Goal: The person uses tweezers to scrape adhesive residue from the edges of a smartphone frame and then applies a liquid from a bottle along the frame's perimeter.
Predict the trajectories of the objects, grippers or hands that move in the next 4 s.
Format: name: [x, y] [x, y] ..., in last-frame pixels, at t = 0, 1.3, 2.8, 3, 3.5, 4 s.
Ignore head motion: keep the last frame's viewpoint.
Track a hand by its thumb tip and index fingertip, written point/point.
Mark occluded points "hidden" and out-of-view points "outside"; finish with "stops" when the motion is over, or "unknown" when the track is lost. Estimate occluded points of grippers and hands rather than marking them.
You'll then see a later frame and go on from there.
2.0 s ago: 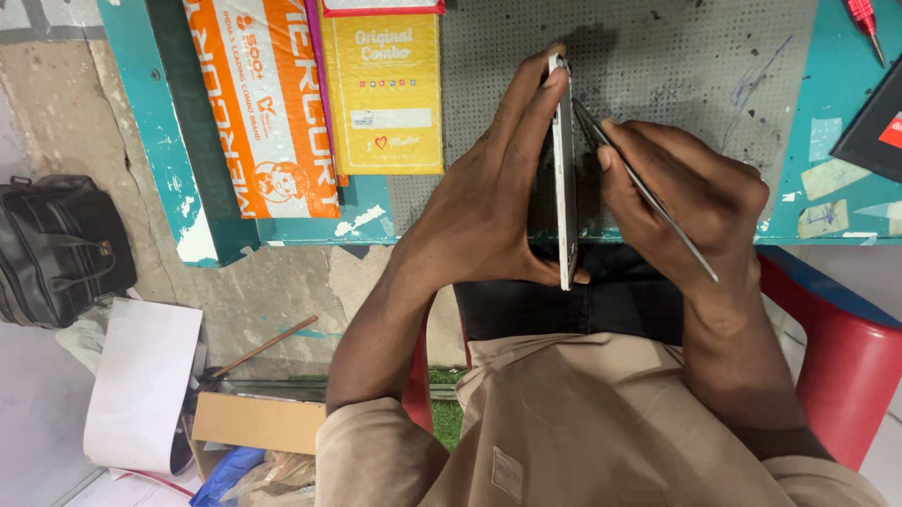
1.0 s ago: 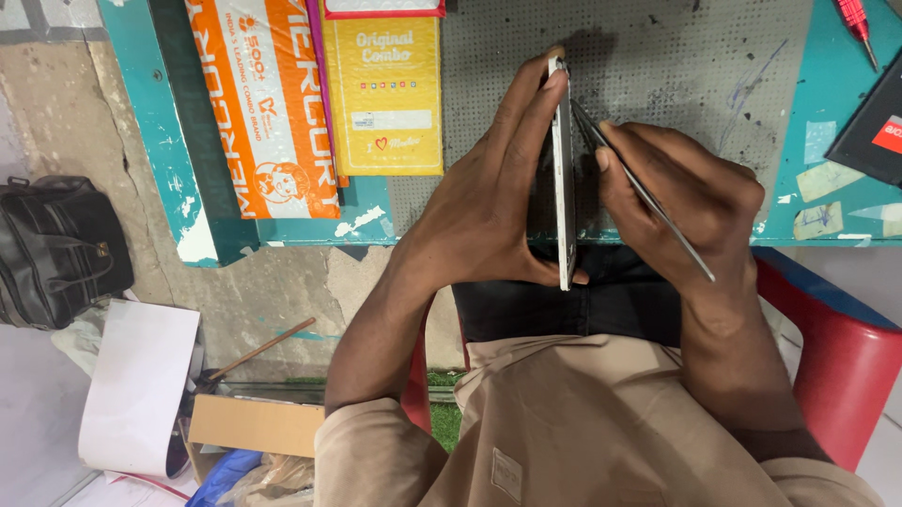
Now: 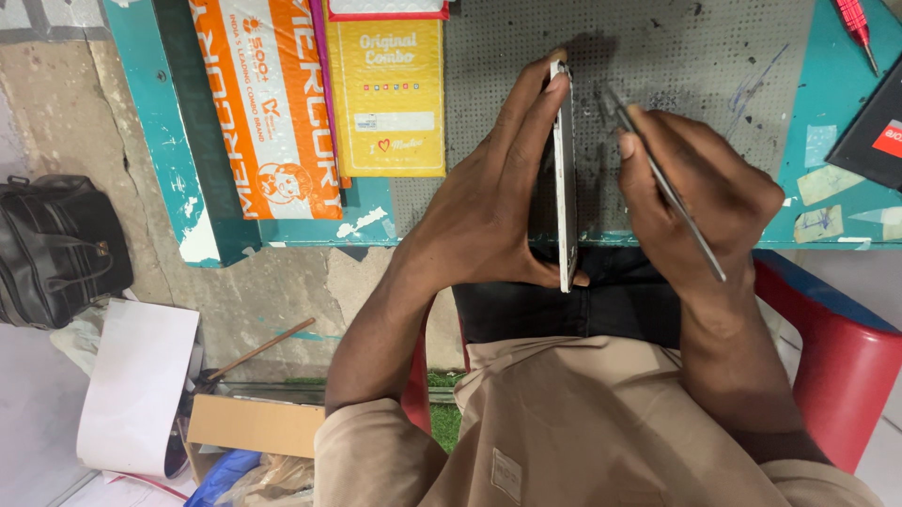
metal tweezers: [664, 183] [644, 187] [642, 186] [643, 184] [646, 172] [666, 169]
right hand: [626, 127]/[640, 110] [603, 144]/[614, 117] [602, 140]/[611, 117] [599, 139]/[610, 115] [600, 131]/[610, 106] [606, 120]/[615, 106]

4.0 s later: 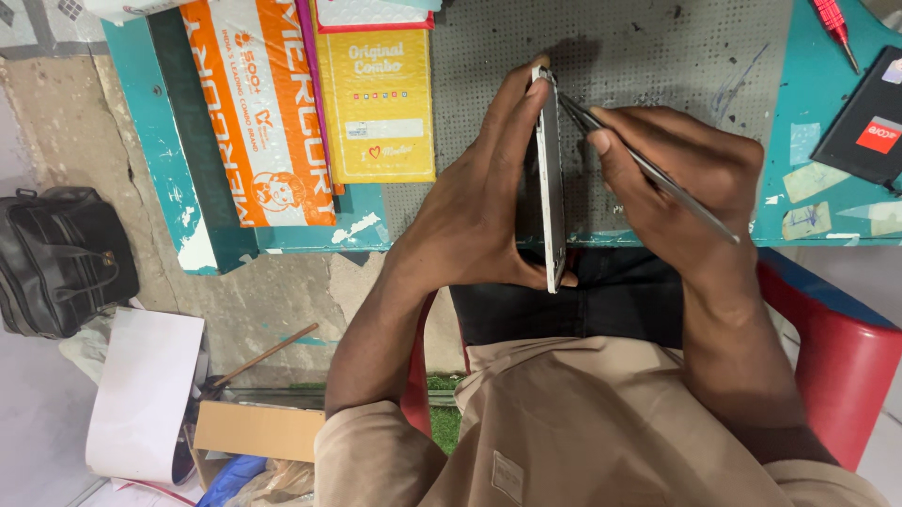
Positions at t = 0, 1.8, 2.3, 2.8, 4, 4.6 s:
white smartphone frame: [550, 180] [574, 266] [510, 247] [418, 241] [441, 157] [507, 168]
metal tweezers: [648, 168] [592, 179] [592, 179] [592, 179] [592, 179] [687, 2]
left hand: [569, 287]/[530, 80] [555, 360]/[591, 175] [560, 357]/[396, 158] [564, 392]/[128, 135] [551, 323]/[267, 33] [551, 286]/[451, 74]
right hand: [592, 121]/[601, 106] [660, 107]/[669, 107] unknown

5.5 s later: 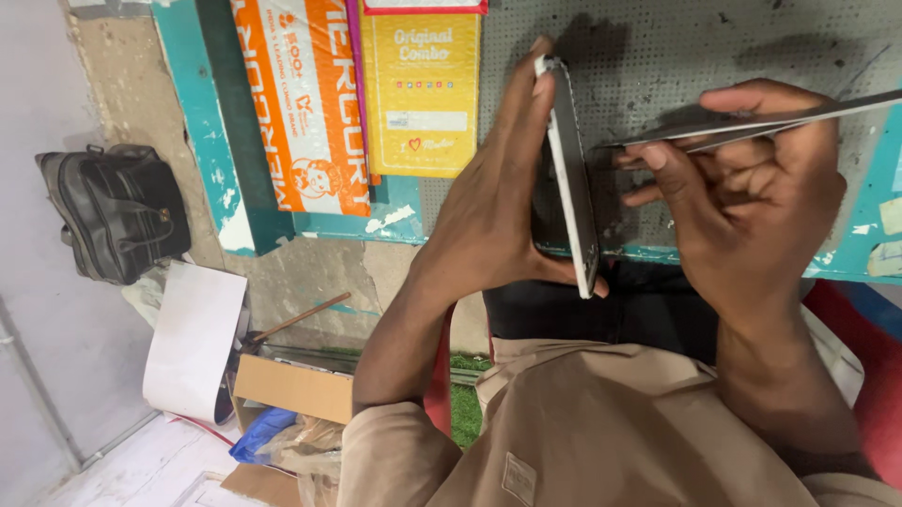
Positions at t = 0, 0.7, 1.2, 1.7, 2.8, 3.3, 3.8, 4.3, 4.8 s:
metal tweezers: [754, 124] [784, 162] [785, 145] [790, 144] [766, 146] [785, 143] [788, 142] [784, 139] [774, 141]
right hand: [663, 145]/[721, 104] [642, 144]/[712, 123] [640, 144]/[707, 119] [640, 141]/[709, 111] [637, 149]/[698, 109] [644, 131]/[710, 104] [644, 136]/[708, 106] [641, 136]/[706, 106] [642, 131]/[702, 96]

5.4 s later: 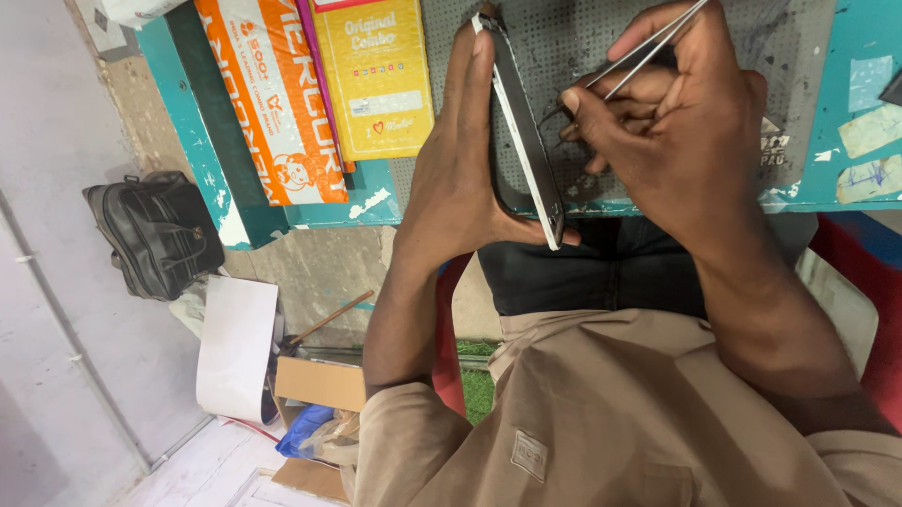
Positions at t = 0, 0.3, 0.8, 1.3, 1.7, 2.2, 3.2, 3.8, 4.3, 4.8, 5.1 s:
white smartphone frame: [521, 131] [519, 132] [520, 133] [518, 132] [520, 134] [520, 133] [521, 132] [522, 130] [518, 130] [511, 117] [508, 116]
metal tweezers: [631, 61] [627, 62] [629, 62] [628, 63] [631, 64] [622, 65] [628, 67] [627, 68] [620, 85] [689, 248] [660, 277]
left hand: [576, 251]/[473, 37] [575, 253]/[473, 40] [575, 250]/[475, 37] [574, 254]/[473, 39] [574, 254]/[474, 39] [571, 257]/[474, 45] [574, 254]/[476, 38] [572, 254]/[473, 43] [573, 247]/[471, 37] [567, 234]/[445, 40] [559, 231]/[440, 49]
right hand: [575, 86]/[624, 48] [575, 86]/[620, 48] [573, 88]/[623, 46] [575, 89]/[620, 52] [578, 91]/[624, 54] [573, 88]/[623, 42] [578, 87]/[624, 46] [578, 91]/[624, 46] [576, 112]/[606, 72] [618, 245]/[631, 191] [625, 253]/[618, 219]

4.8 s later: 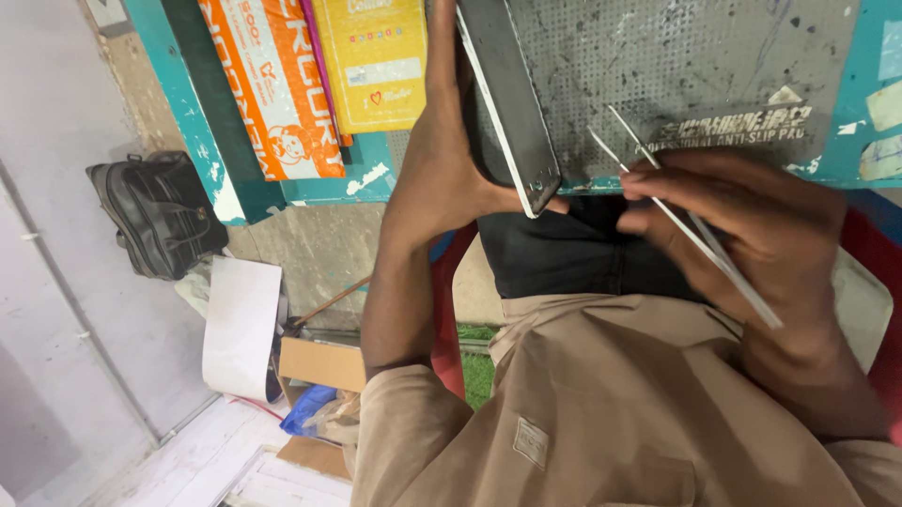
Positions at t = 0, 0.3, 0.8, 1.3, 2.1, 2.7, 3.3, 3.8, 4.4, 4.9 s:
metal tweezers: [691, 225] [661, 258] [647, 246] [642, 253] [627, 245] [630, 222] [639, 234] [633, 217] [636, 240] [626, 215]
left hand: [565, 215]/[434, 7] [558, 212]/[431, 18] [559, 206]/[422, 12] stops
right hand: [616, 224]/[631, 166] [625, 233]/[617, 197] [607, 221]/[612, 192] [603, 230]/[608, 202] [591, 218]/[599, 187] [589, 192]/[600, 166] [588, 210]/[596, 180] [582, 189]/[593, 161] [588, 210]/[599, 181] [574, 179]/[588, 153]

